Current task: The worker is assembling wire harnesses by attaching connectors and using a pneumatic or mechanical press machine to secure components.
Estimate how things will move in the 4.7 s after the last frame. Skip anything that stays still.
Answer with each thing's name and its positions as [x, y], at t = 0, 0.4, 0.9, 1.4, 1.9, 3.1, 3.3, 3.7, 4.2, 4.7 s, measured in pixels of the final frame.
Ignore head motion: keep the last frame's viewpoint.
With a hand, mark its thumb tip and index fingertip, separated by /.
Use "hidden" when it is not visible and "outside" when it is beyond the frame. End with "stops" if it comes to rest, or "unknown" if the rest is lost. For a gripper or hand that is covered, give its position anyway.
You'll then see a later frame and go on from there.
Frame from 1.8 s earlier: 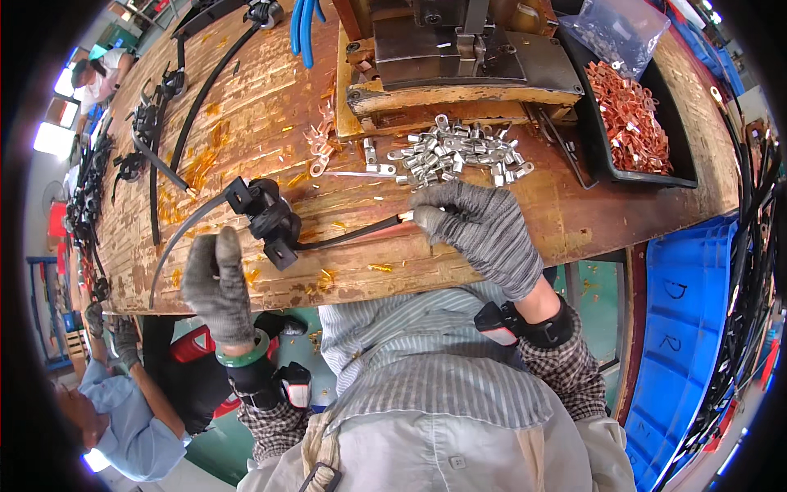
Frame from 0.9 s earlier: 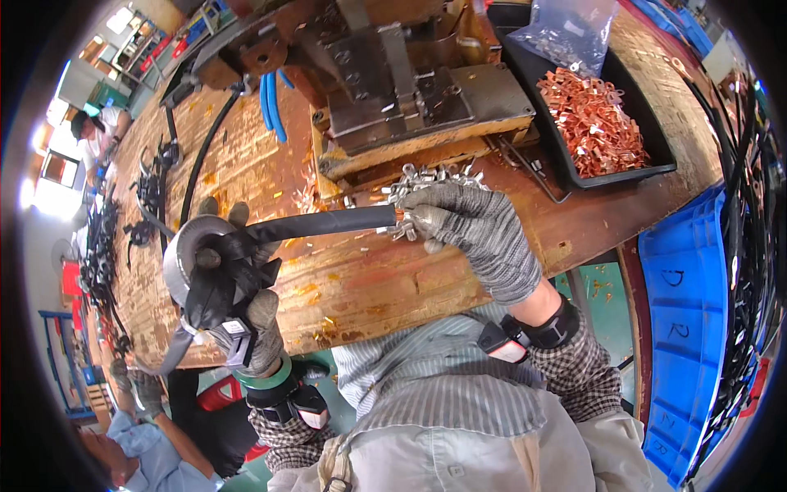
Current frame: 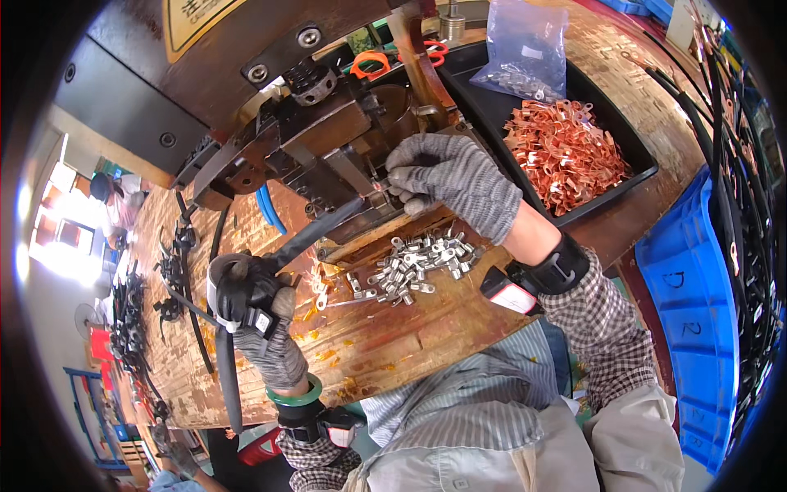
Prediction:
ring coil with black sleeved cables: [243, 290] [239, 272] [235, 271] [238, 269] [261, 406] [238, 350] [243, 352] [245, 361] stops
left hand: [293, 293]/[239, 260] [281, 276]/[237, 249] [276, 277]/[233, 250] [272, 272]/[238, 244] [300, 412]/[278, 373] [404, 365]/[406, 347] [411, 363]/[412, 347] [417, 373]/[416, 357] [403, 348]/[404, 329] [424, 333]/[434, 311]
right hand: [396, 173]/[390, 166] [388, 174]/[387, 167] [429, 150]/[431, 143] [528, 134]/[524, 130] [391, 419]/[361, 402] [446, 354]/[441, 337] [462, 345]/[448, 314] [435, 365]/[451, 356] [524, 221]/[542, 218] [569, 155]/[573, 143]

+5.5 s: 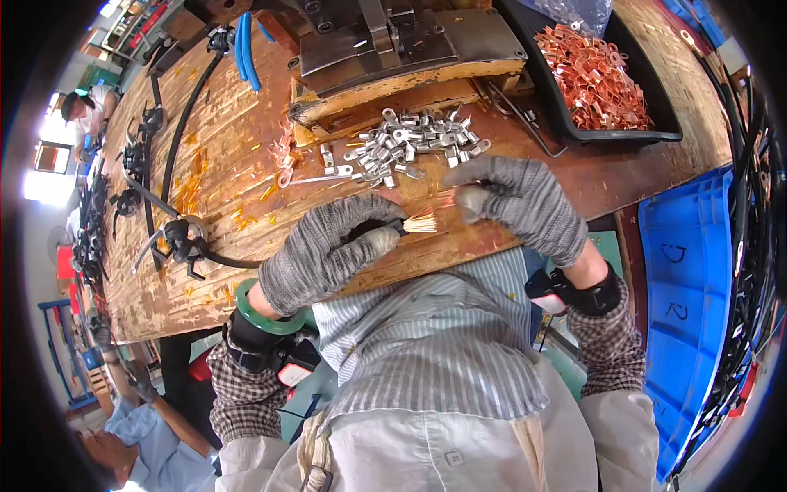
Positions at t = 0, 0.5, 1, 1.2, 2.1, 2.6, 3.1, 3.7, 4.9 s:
ring coil with black sleeved cables: [183, 240] [184, 242] [183, 241] [185, 241] [180, 243] [181, 234] [130, 284] [112, 259] [60, 238]
copper terminal lug: [445, 199] [425, 215] [432, 213] [431, 217] [441, 216] [430, 219] [432, 199] [398, 119] [385, 42]
left hand: [386, 242]/[390, 219] [389, 247]/[394, 221] [401, 235]/[404, 204] [402, 237]/[404, 210] [300, 216]/[278, 190] [200, 232]/[198, 236] [123, 303]/[124, 265] [114, 274]/[115, 233] [72, 239]/[73, 223]
right hand: [466, 201]/[454, 184] [444, 212]/[428, 191] [454, 212]/[432, 201] [453, 210]/[432, 201] [451, 216]/[448, 203] [446, 214]/[442, 204] [450, 191]/[438, 187] [422, 110]/[412, 105] [413, 24]/[404, 20]

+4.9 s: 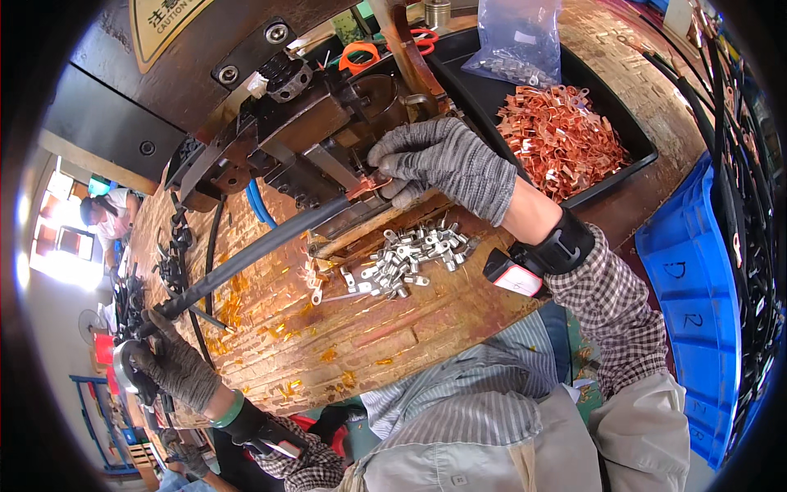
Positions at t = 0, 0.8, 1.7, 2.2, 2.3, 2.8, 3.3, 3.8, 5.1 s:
ring coil with black sleeved cables: [139, 363] [139, 356] [190, 367] [311, 353] [345, 359] hidden hidden hidden hidden
ring coil with black sleeved cables: hidden hidden hidden hidden hidden hidden hidden [233, 163] [247, 268]
copper terminal lug: [366, 186] [364, 169] [414, 317] [677, 438] hidden hidden hidden hidden hidden
left hand: [134, 350]/[132, 337] [136, 337]/[135, 322] [214, 276]/[206, 260] [413, 325]/[434, 283] [434, 364]/[460, 320] [460, 472]/[488, 445] [421, 420]/[447, 377] [219, 258]/[208, 254] [273, 275]/[248, 255]
right hand: [384, 165]/[377, 159] [382, 148]/[380, 147] [378, 375]/[359, 346] [399, 366]/[365, 351] [461, 370]/[417, 335] unknown

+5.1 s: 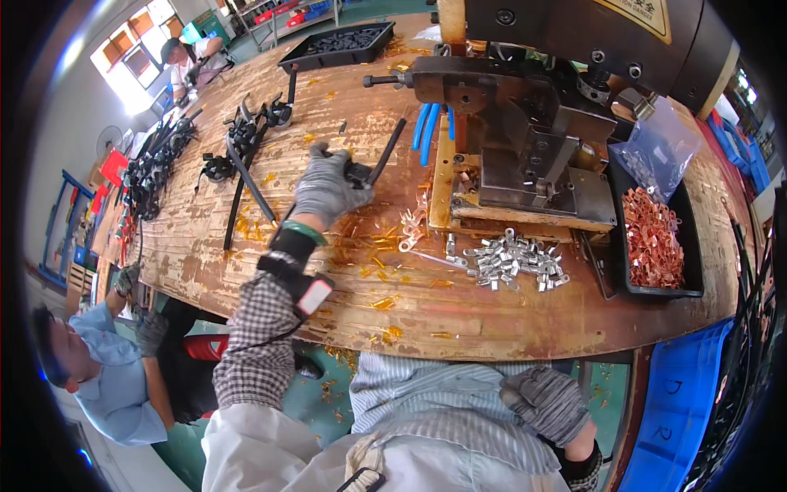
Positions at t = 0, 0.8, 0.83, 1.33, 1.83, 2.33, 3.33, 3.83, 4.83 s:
ring coil with black sleeved cables: [344, 175] [387, 284] [389, 280] [388, 274] [385, 266] [393, 267] stops
silver terminal lug: hidden hidden hidden hidden hidden [521, 279] [508, 284] [502, 287] [500, 289]
left hand: [367, 197]/[353, 165] [383, 334]/[417, 285] [393, 333]/[430, 285] [465, 310]/[469, 294] [469, 290]/[474, 272] [477, 286]/[485, 268] [486, 291]/[490, 270] stops
right hand: [507, 397]/[511, 384] [451, 347]/[455, 334] [451, 345]/[454, 330] [525, 295]/[527, 293] [542, 294]/[539, 279] [532, 281]/[520, 290] unknown

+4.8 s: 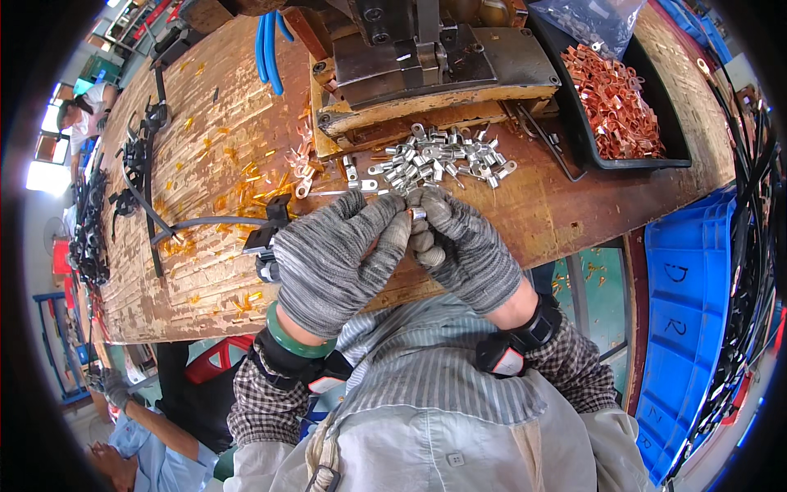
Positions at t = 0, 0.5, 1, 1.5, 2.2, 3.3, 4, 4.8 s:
ring coil with black sleeved cables: [269, 242] [272, 242] [277, 245] [272, 254] [249, 210] [248, 193] [259, 177] [266, 172]
silver terminal lug: [418, 213] [420, 212] [398, 226] [399, 218] [451, 110] [456, 85] [466, 73] [458, 98]
left hand: [400, 228]/[393, 200] [402, 233]/[396, 195] [331, 308]/[265, 298] [304, 275]/[266, 254] [235, 208]/[232, 185] [209, 205]/[223, 162] [191, 179]/[242, 164] [204, 153]/[261, 152]
right hand: [438, 200]/[413, 202] [444, 198]/[419, 196] [415, 216]/[398, 211] [416, 211]/[399, 201] [488, 112]/[459, 103] [486, 78]/[453, 70] [500, 74]/[458, 63] [486, 127]/[456, 82]

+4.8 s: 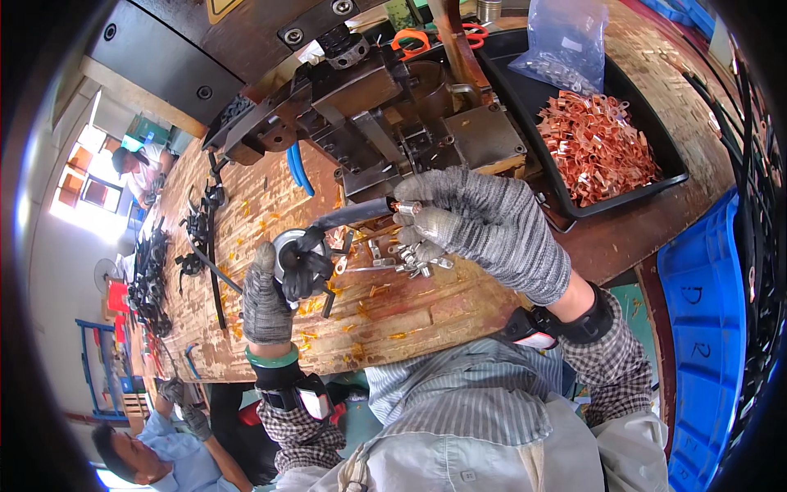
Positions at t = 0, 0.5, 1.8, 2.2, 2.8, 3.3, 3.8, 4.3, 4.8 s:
ring coil with black sleeved cables: [301, 262] [304, 263] [289, 266] [248, 387] [322, 420] [335, 407] [340, 401] [338, 401] [333, 409]
silver terminal lug: [407, 207] [407, 208] [394, 188] hidden hidden hidden hidden hidden hidden
left hand: [260, 245]/[301, 242] [267, 241]/[306, 240] [259, 234]/[305, 241] [207, 372]/[245, 362] [304, 413]/[328, 400] [329, 397]/[350, 389] [336, 390]/[356, 383] [337, 393]/[354, 385] [327, 409]/[345, 397]
right hand: [426, 224]/[407, 192] [426, 223]/[408, 196] [416, 180]/[412, 170] [417, 281]/[412, 264] [301, 351]/[308, 351] [304, 348]/[321, 355] [306, 357]/[327, 361] [311, 360]/[326, 364] [314, 355]/[318, 355]

